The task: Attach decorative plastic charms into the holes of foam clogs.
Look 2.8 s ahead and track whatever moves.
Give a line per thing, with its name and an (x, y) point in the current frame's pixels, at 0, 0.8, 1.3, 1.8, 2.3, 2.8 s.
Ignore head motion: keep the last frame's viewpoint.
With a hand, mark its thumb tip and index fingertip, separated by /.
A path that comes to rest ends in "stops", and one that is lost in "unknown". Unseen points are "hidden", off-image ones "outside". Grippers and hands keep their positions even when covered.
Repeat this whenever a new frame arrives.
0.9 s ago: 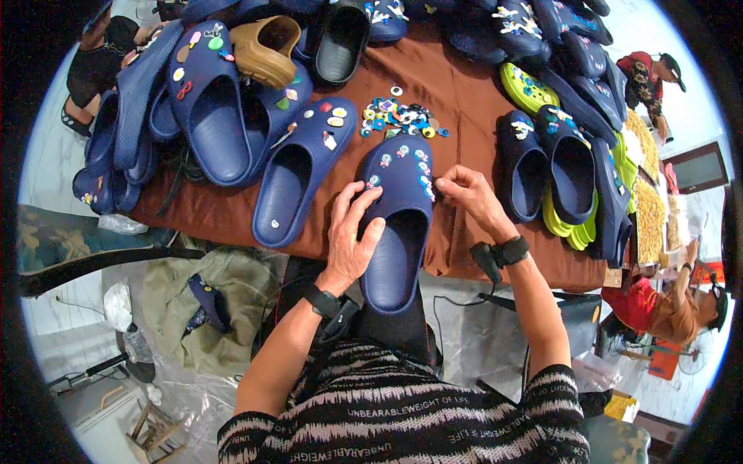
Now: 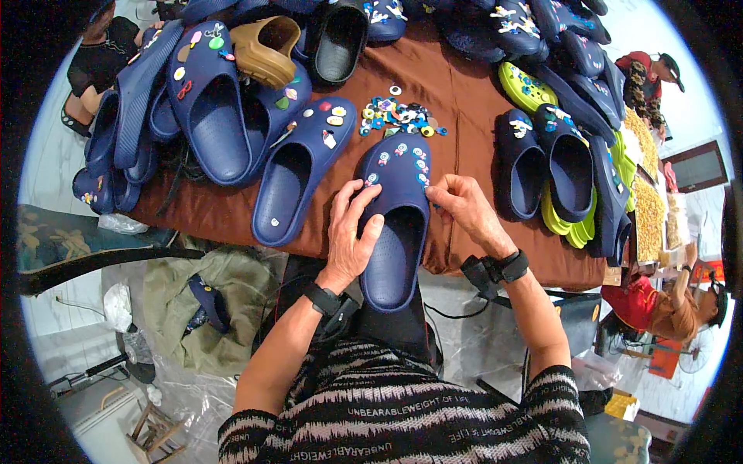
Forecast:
right hand: (426, 191)/(434, 204) (422, 178)/(434, 187) (416, 174)/(431, 177) (415, 163)/(429, 166) (413, 151)/(430, 153) (417, 150)/(428, 152)

